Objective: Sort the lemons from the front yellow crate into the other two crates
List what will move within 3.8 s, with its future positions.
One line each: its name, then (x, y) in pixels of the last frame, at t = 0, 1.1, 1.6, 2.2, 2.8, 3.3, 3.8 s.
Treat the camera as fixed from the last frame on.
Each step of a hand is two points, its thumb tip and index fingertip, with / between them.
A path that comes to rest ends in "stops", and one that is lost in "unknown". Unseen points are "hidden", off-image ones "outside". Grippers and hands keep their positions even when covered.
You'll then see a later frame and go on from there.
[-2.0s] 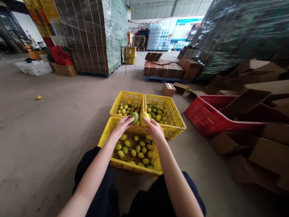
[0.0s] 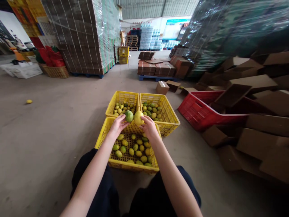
green lemon: (129, 116) (129, 121) (128, 115) (135, 157) hidden hidden hidden
large yellow lemon: (139, 118) (138, 123) (142, 116) (163, 123) (162, 126) (144, 174) hidden
left hand: (127, 115)/(125, 115) (128, 115)/(132, 122) (133, 120)/(125, 112) (141, 152)/(135, 154) (131, 138)/(130, 142) (121, 149)/(120, 147) (120, 152)/(119, 150)
right hand: (141, 116)/(142, 116) (137, 116)/(135, 121) (136, 120)/(145, 113) (165, 117)/(160, 115) (164, 120)/(159, 119) (137, 162)/(138, 158) (167, 125)/(162, 125)

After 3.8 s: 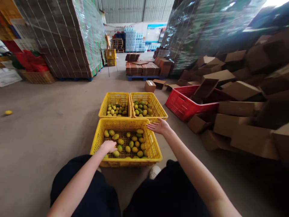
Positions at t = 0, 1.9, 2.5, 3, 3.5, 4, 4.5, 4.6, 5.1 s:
large yellow-green lemon: hidden (144, 132) (146, 126) (163, 122) (164, 121) (148, 122) (146, 117) (146, 118) (133, 119)
small yellow lemon: (128, 149) (128, 149) (128, 149) (128, 149) (129, 138) (131, 120) (129, 117) (129, 118) (124, 120)
left hand: (117, 150)/(115, 149) (144, 131)/(142, 133) (138, 120)/(139, 123) unknown
right hand: (156, 119)/(153, 119) (162, 118)/(161, 118) (143, 120)/(141, 121) (163, 116)/(161, 117) (164, 115)/(162, 116) (148, 116)/(146, 117) (141, 119)/(146, 113) (141, 120)/(146, 113) (130, 120)/(133, 115)

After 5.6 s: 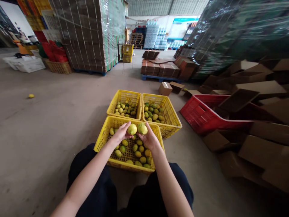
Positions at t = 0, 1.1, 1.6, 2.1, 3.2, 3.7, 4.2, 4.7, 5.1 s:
small yellow lemon: (132, 129) (130, 123) (131, 123) (129, 123) (134, 121) (130, 122) (133, 122) (131, 123) (133, 124)
left hand: (132, 121)/(133, 126) (128, 119)/(131, 121) (127, 120)/(131, 120) (126, 119)/(129, 121) (133, 120)/(132, 116) (133, 122)/(129, 119) (133, 122)/(132, 117) (136, 126)/(133, 119) (135, 127)/(136, 118)
right hand: (143, 121)/(140, 124) (149, 127)/(143, 127) (148, 127)/(143, 128) (146, 127)/(141, 129) (144, 126)/(147, 121) (137, 129)/(140, 123) (139, 128)/(140, 123) (139, 130)/(141, 124) (137, 130)/(143, 122)

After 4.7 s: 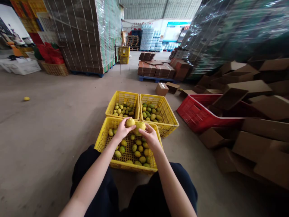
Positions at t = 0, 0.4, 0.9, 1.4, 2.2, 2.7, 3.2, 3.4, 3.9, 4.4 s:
large yellow-green lemon: (140, 128) (141, 125) (141, 128) (142, 124) (143, 125) (146, 128) (156, 129) (160, 130) (159, 131) (138, 163)
small yellow lemon: (130, 123) (133, 123) (132, 126) (130, 122) (133, 122) (128, 125) (140, 157) (133, 199) hidden hidden
left hand: (136, 126)/(132, 119) (134, 127)/(135, 118) (131, 120)/(134, 127) (135, 127)/(129, 118) (129, 119)/(132, 118) (128, 116)/(132, 120) (146, 151)/(146, 157) (147, 203)/(143, 199) (129, 127)/(132, 128) (124, 137)/(126, 135)
right hand: (138, 129)/(140, 124) (137, 129)/(142, 122) (143, 122)/(139, 127) (137, 127)/(145, 123) (147, 122)/(145, 122) (149, 121)/(142, 124) (160, 122)/(153, 123) (164, 123)/(157, 124) (161, 125)/(156, 126) (135, 153)/(132, 157)

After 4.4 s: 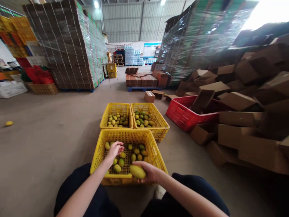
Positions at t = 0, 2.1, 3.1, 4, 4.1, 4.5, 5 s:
smooth yellow-green lemon: (115, 161) (127, 140) (153, 140) (148, 134) (146, 134) (143, 136) (137, 132)
large bumpy pale green lemon: (107, 146) (107, 146) hidden (110, 124) (110, 126) (123, 136) (121, 135)
left hand: (120, 148)/(123, 145) (131, 141)/(128, 139) unknown
right hand: (133, 162)/(131, 167) (147, 135)/(147, 136) (151, 135)/(150, 138) (146, 126)/(147, 130) (144, 126)/(143, 129) (143, 128)/(141, 128) (136, 125)/(134, 126)

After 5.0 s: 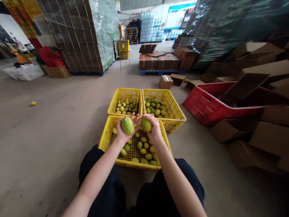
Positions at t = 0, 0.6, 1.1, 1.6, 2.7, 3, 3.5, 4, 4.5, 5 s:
smooth yellow-green lemon: (146, 125) (132, 122) (123, 121) (129, 126) (129, 127) (129, 126) (130, 128) (130, 123) stops
large bumpy pale green lemon: (128, 125) (129, 126) (142, 121) (142, 125) (141, 127) (140, 127) (139, 129) (143, 126) (142, 129) (142, 131)
left hand: (125, 116)/(134, 114) (126, 117)/(132, 120) (120, 113)/(124, 115) (128, 117)/(131, 122) (128, 118)/(133, 122) (128, 118)/(132, 122) (127, 120)/(131, 123) (126, 118)/(130, 119) (125, 120)/(133, 121) (125, 121)/(133, 122)
right hand: (146, 116)/(144, 117) (121, 131)/(127, 117) (144, 116)/(142, 114) (147, 119)/(142, 119) (145, 121)/(139, 121) (146, 121)/(140, 121) (145, 123)/(141, 122) (143, 121)/(143, 120) (144, 124)/(139, 127) (144, 126)/(139, 128)

